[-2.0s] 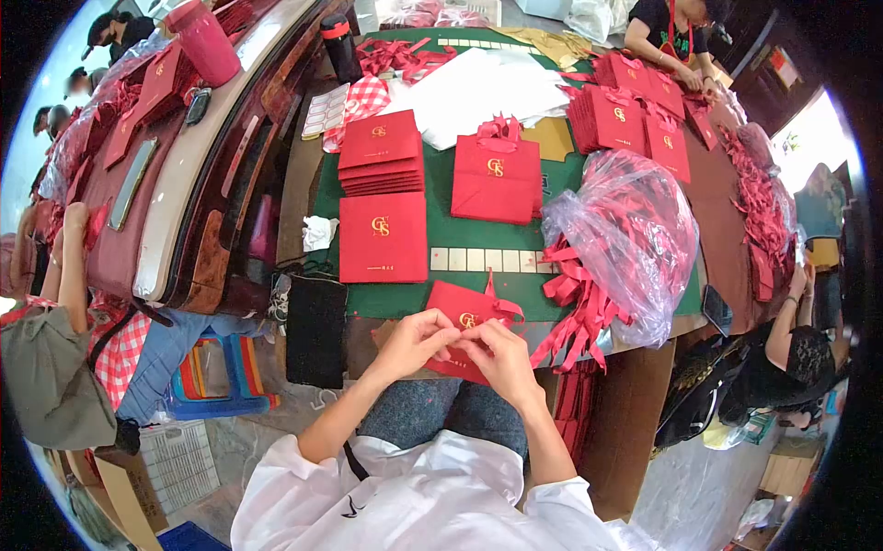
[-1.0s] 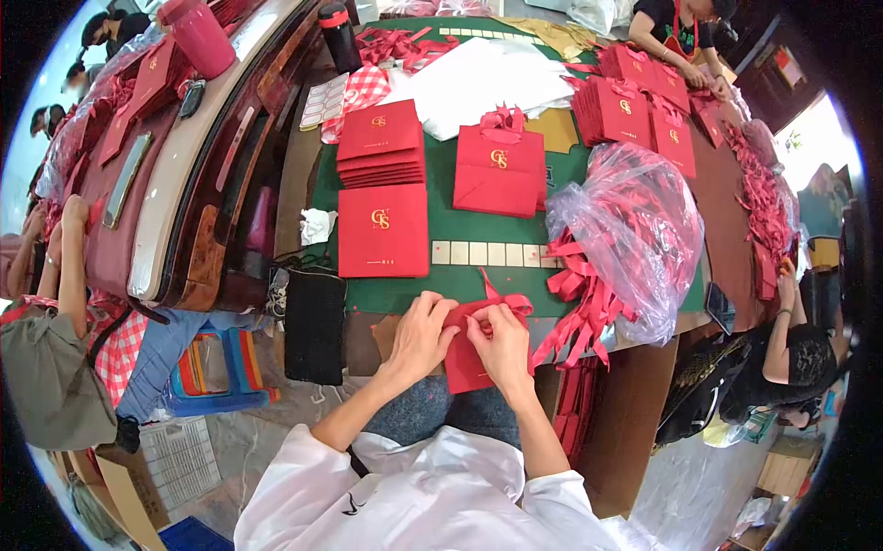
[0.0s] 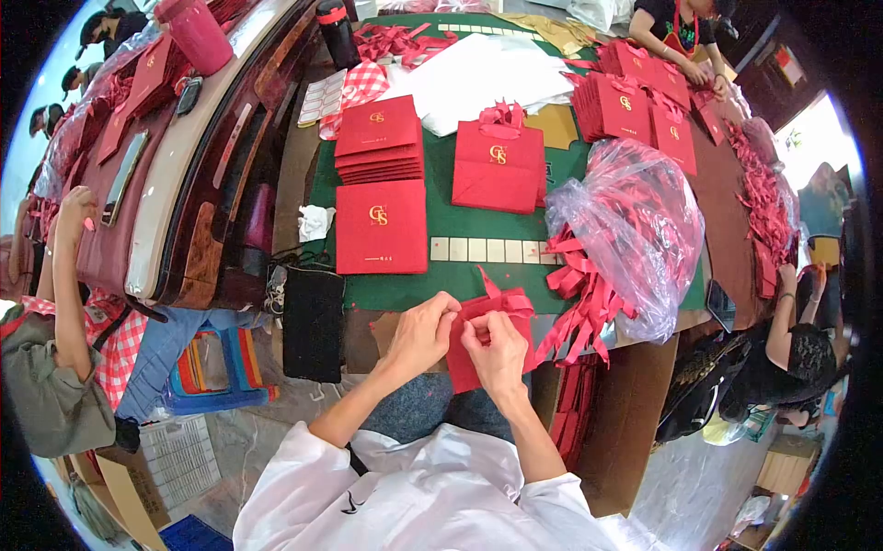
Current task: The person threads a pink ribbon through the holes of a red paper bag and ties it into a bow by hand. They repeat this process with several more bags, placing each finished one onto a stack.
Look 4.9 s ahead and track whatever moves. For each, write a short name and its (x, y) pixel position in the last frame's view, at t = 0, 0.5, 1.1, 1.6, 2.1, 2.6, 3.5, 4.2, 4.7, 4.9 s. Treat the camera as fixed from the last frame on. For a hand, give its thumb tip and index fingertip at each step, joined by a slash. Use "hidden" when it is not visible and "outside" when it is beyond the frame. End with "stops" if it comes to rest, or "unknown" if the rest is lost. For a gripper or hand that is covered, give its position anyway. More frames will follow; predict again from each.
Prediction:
red paper bag with gold logo: (488, 343) (492, 337) (477, 347) (477, 352) (474, 348) (476, 346) (484, 337) (442, 288) (479, 336) (473, 331)
pink ribbon: (502, 299) (500, 295) (489, 341) (485, 337) (487, 334) (493, 331) (508, 284) (462, 238) (509, 283) (506, 280)
left hand: (451, 313)/(453, 308) (457, 309)/(456, 305) (470, 322)/(469, 315) (472, 315)/(469, 306) (476, 287)/(469, 279) (484, 288)/(477, 288) (473, 344)/(461, 310) (420, 312)/(422, 276) (488, 389)/(496, 342) (496, 364)/(507, 314)
right hand: (467, 328)/(479, 330) (468, 323)/(473, 316) (477, 310)/(479, 311) (482, 272)/(482, 278) (497, 279)/(509, 282) (495, 281)/(493, 280) (523, 249)/(521, 252) (545, 356)/(539, 343) (544, 351)/(550, 345) (536, 352)/(540, 345)

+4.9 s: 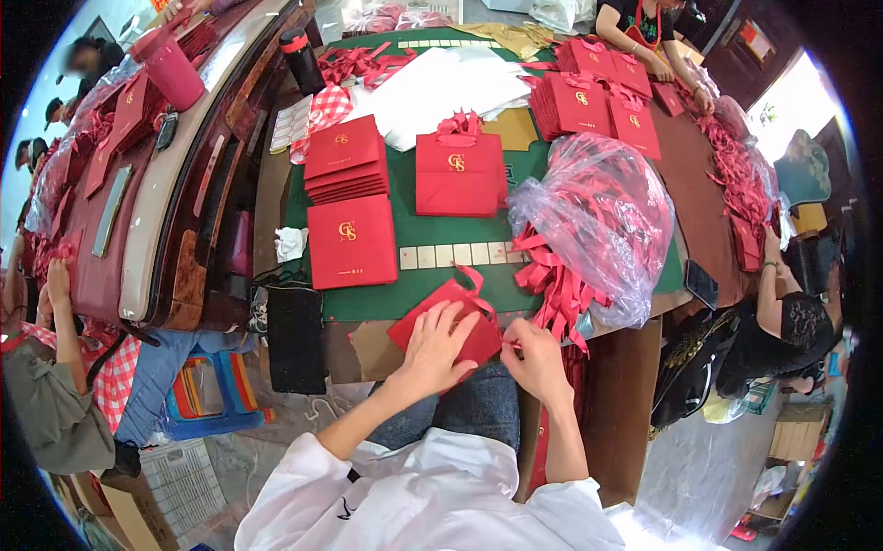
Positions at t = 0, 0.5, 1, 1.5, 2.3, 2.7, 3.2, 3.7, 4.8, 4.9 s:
red paper bag with gold logo: (444, 332) (440, 337) (439, 344) (446, 348) (447, 347) (448, 347) (437, 340) (447, 342) (456, 316) (456, 316)
pink ribbon: (472, 281) (452, 278) (444, 281) (438, 280) (436, 282) (436, 280) (447, 283) (447, 284) (458, 269) (458, 269)
pink ribbon: (515, 349) (483, 319) (470, 313) (467, 312) (479, 309) (475, 318) (489, 335) (491, 322) (496, 332) (494, 333)
left hand: (471, 363)/(475, 312) (464, 332)/(465, 295) (455, 318)/(459, 302) (450, 317)/(455, 308) (460, 316)/(456, 310) (467, 323)/(456, 312) (474, 331)/(472, 328) (469, 322)/(462, 315) (477, 363)/(481, 358) (474, 353)/(477, 347)
right hand: (509, 347)/(511, 340) (480, 320)/(487, 314) (472, 317)/(478, 315) (465, 323)/(473, 327) (470, 321)/(474, 317) (480, 306)/(476, 302) (475, 316)/(473, 320) (496, 287)/(493, 289) (494, 285)/(491, 279) (499, 284)/(496, 278)

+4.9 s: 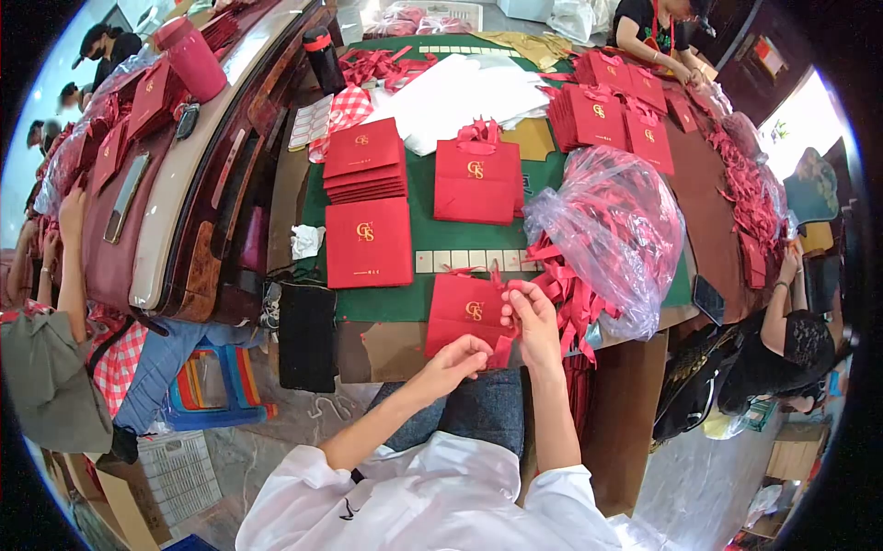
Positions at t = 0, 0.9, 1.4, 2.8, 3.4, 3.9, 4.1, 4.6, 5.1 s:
red paper bag with gold logo: (468, 320) (468, 320) (468, 320) (483, 342) (472, 350) stops
pink ribbon: (475, 273) (475, 273) (475, 273) (464, 287) (463, 284) (463, 288) (462, 289) (464, 283) (463, 275)
pink ribbon: (506, 339) (488, 351) (502, 298) (505, 301) (483, 319) (486, 332) (483, 310) (491, 328) (493, 339)
left hand: (486, 358)/(488, 353) (459, 382)/(463, 375) (444, 336)/(451, 324) (455, 312)/(458, 304) (468, 323)/(458, 313) (472, 327)/(465, 319) (460, 319)/(455, 313) (466, 300)/(456, 291) (475, 297)/(469, 291)
right hand: (513, 291)/(511, 285) (515, 306)/(512, 300) (457, 342)/(461, 325) (467, 318)/(475, 315) (475, 306)/(477, 304) (467, 309)/(467, 313) (477, 280)/(480, 285) (486, 292)/(499, 295) (481, 289)/(478, 287)

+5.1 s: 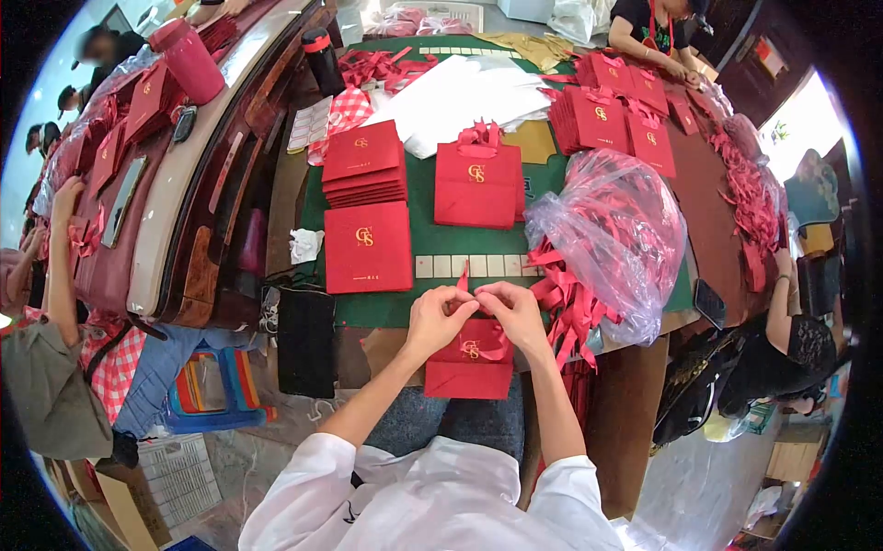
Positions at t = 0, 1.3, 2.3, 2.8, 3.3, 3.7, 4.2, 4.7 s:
red paper bag with gold logo: (469, 358) (458, 346) (476, 203) stops
red paper bag with gold logo: (368, 247) (368, 247) (368, 247) (378, 262) (450, 333) (457, 333) stops
pink ribbon: (494, 346) (486, 286) (480, 160) stops
pink ribbon: hidden hidden hidden (551, 281) (510, 299) (504, 325) (488, 335) (463, 345)
left hand: (476, 303)/(470, 297) (443, 336)/(433, 302) (452, 225)/(428, 182) (387, 300)/(397, 256) (467, 374)/(478, 339) (462, 338)/(456, 315) (460, 331)/(462, 319) (453, 309)/(458, 297)
right hand: (482, 295)/(479, 292) (526, 308)/(522, 302) (515, 325)/(516, 317) (537, 301)/(540, 287) (498, 321)/(499, 314) (492, 354)/(484, 344) (512, 316)/(526, 319) (479, 348)/(472, 336)

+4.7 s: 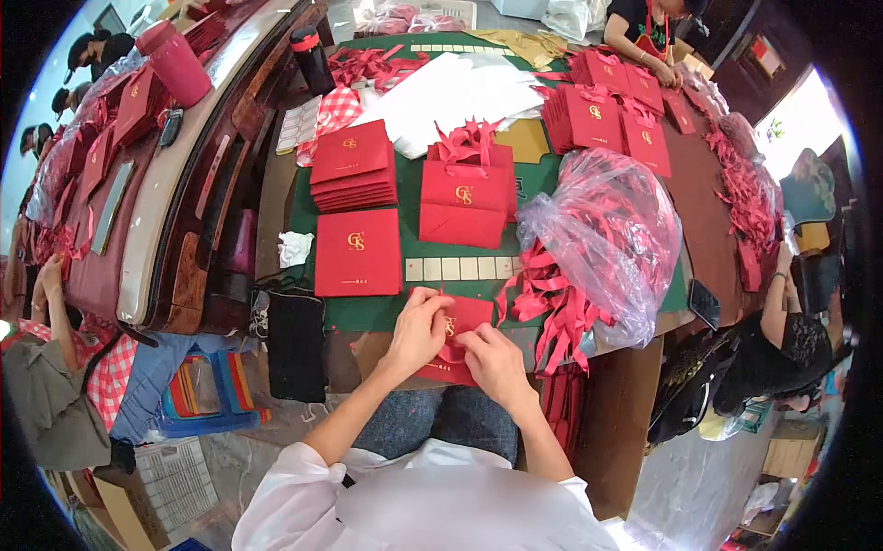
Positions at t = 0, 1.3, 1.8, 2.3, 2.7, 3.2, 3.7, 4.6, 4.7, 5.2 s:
red paper bag with gold logo: (451, 340) (445, 343) (447, 347) (442, 350) (437, 348) (441, 353) (434, 353) (425, 355) (427, 347) (456, 356)
pink ribbon: (454, 350) (465, 364) (461, 364) (463, 358) (471, 355) (473, 336) (467, 343) (453, 359) (457, 357) (470, 358)
left hand: (444, 313)/(449, 300) (457, 315)/(461, 298) (458, 312)/(463, 306) (457, 317)/(462, 312) (463, 334)/(472, 328) (462, 327)/(469, 322) (455, 329)/(462, 321) (408, 322)/(404, 293) (406, 311)/(400, 283) (442, 333)/(441, 307)
right hand: (470, 352)/(463, 340) (480, 313)/(485, 312) (470, 318)/(478, 317) (486, 306)/(489, 302) (479, 321)/(480, 326) (496, 281)/(497, 283) (459, 302)/(456, 303) (456, 325)/(457, 319) (461, 323)/(460, 317) (460, 324)/(465, 317)

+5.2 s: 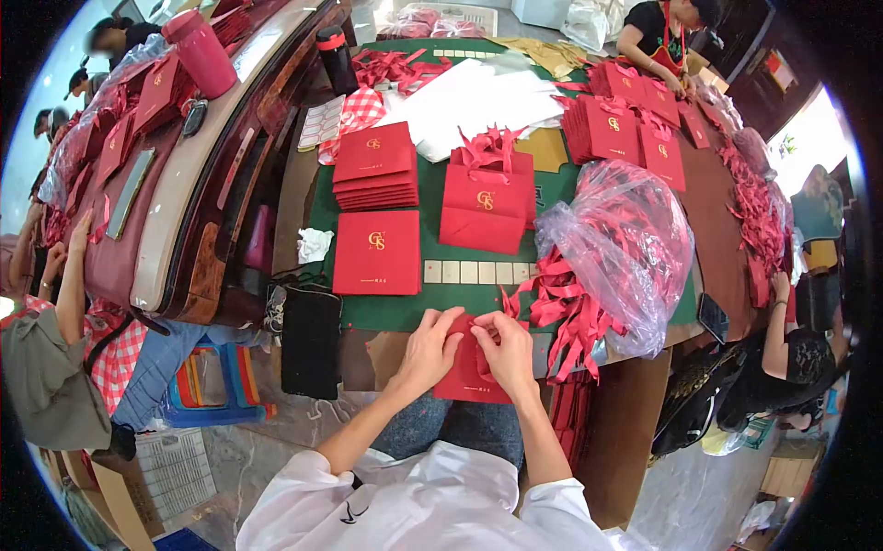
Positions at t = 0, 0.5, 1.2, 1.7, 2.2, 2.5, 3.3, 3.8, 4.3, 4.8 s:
pink ribbon: (484, 361) (483, 359) (488, 365) (489, 365) (504, 309) (505, 308) (482, 364) (481, 339) stops
left hand: (458, 335)/(459, 309) (459, 330)/(462, 321) (454, 326)/(458, 320) (456, 324)/(458, 321) (462, 324)/(463, 319) (465, 325)/(462, 319) (473, 338)/(470, 331) (468, 311)/(461, 303) (480, 305)/(473, 301) (478, 307)/(475, 300)
right hand: (476, 327)/(481, 320) (478, 334)/(481, 329) (479, 336)/(485, 336) (481, 336)/(487, 338) (475, 332)/(481, 332) (468, 332)/(478, 328) (474, 316)/(478, 320) (494, 306)/(505, 305) (490, 300)/(490, 293) (492, 299)/(488, 298)

